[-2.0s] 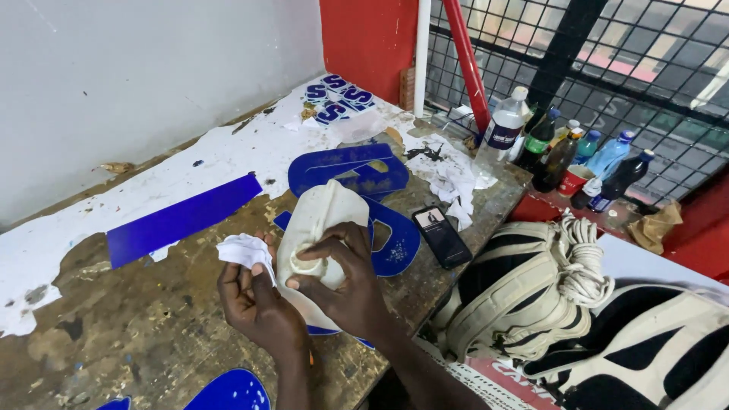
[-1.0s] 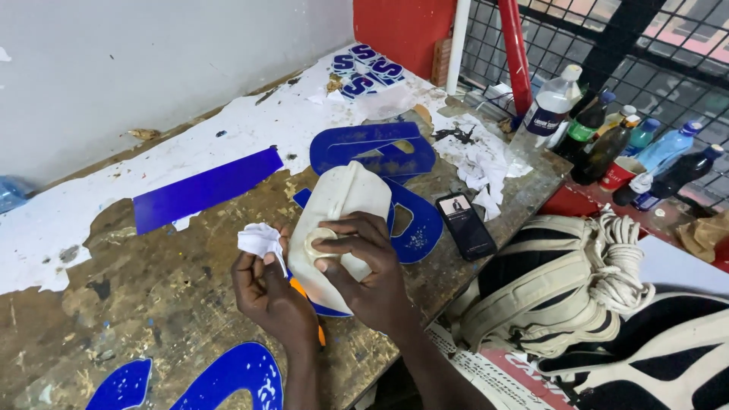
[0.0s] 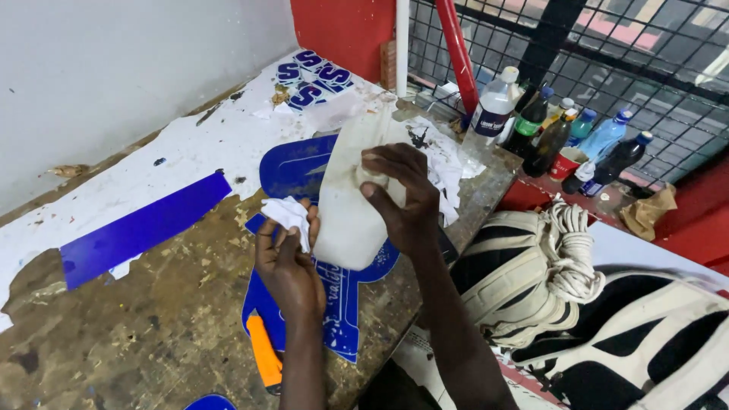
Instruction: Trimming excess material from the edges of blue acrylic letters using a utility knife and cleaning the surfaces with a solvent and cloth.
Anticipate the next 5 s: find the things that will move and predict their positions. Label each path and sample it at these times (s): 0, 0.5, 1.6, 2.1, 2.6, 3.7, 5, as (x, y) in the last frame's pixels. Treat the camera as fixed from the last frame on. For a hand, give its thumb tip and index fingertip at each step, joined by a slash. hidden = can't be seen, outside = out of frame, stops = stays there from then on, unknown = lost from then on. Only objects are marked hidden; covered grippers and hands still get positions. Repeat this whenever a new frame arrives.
white plastic solvent jug: (360, 188) (381, 159) stops
small white cloth: (287, 215) (335, 208) (258, 396) outside outside outside outside
blue acrylic letter S: (211, 403) (211, 403) outside outside outside outside outside
left hand: (295, 232)/(286, 209) (337, 218)/(332, 201) outside outside outside outside outside
right hand: (361, 186)/(365, 163) (388, 126)/(410, 92) (252, 391)/(252, 377) outside outside outside outside

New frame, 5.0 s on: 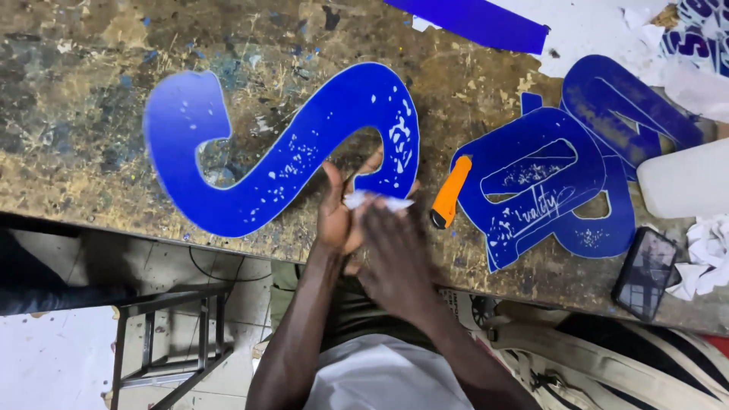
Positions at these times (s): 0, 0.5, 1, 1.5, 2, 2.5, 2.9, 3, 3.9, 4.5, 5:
small white cloth: (376, 202) (427, 192) (435, 193) (454, 178) (476, 144) (466, 178) (432, 203) (406, 214) (438, 176) (447, 168) (426, 196)
blue acrylic letter S: (290, 162) (357, 148) (366, 137) (376, 146) (376, 143) (402, 135) (373, 159) (330, 166) (348, 123) (381, 121) (371, 125)
left hand: (323, 162)/(386, 150) (367, 151)/(457, 147) (388, 147)/(464, 143) (410, 144)/(462, 126) (417, 153)/(456, 143) (433, 150)/(477, 182) (401, 139)/(460, 153) (390, 153)/(413, 127) (387, 149)/(453, 123) (402, 144)/(435, 119) (391, 150)/(407, 115)
right hand: (355, 270)/(358, 218) (374, 260)/(404, 203) (388, 255)/(410, 201) (409, 233)/(437, 184) (434, 204)/(467, 155) (452, 229)/(468, 190) (444, 239)/(432, 219) (408, 247)/(402, 227) (404, 251)/(434, 191) (427, 230)/(445, 179) (401, 263)/(424, 209)

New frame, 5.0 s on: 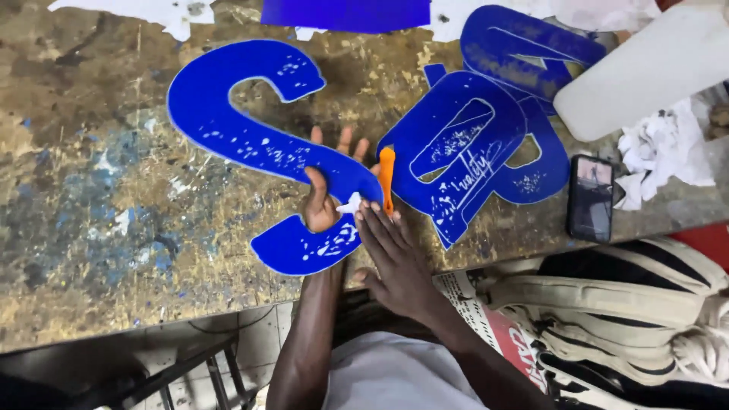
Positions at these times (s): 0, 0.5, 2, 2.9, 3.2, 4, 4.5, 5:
small white cloth: (352, 205) (319, 236) (317, 191) (342, 143) (332, 163) (294, 146) (308, 162) (307, 171)
blue acrylic letter S: (279, 154) (312, 151) (341, 183) (349, 171) (342, 177) (333, 207) (336, 214) (337, 207)
left hand: (307, 170)/(312, 131) (324, 168)/(338, 135) (290, 175)/(334, 155) (321, 175)/(347, 149) (309, 173)/(343, 152) (265, 192)/(310, 145) (297, 191)/(325, 157) (302, 190)/(331, 164)
right hand: (350, 278)/(354, 218) (324, 299)/(326, 254) (313, 260)/(317, 205) (333, 235)/(344, 165) (319, 245)/(330, 179) (292, 223)/(299, 164) (308, 243)/(320, 176) (299, 265)/(312, 189)

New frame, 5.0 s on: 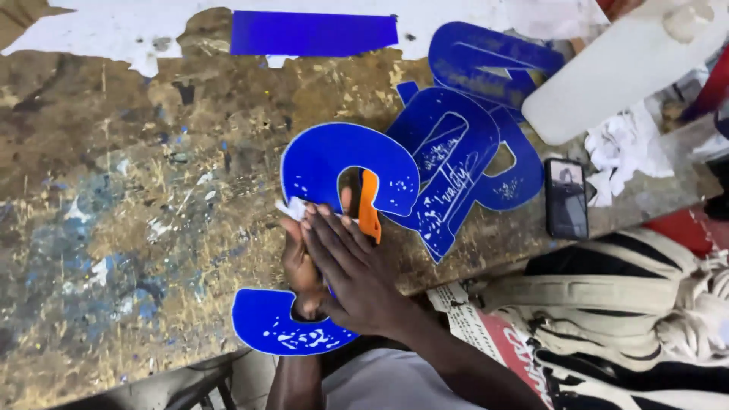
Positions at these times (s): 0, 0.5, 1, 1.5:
small white cloth: (296, 210) (317, 177) (325, 187) (338, 150)
blue acrylic letter S: (327, 239) (335, 253) (334, 249) (337, 260)
right hand: (296, 305)/(302, 227) (314, 252)/(319, 187) (312, 269)/(325, 203) (332, 236)/(341, 166)

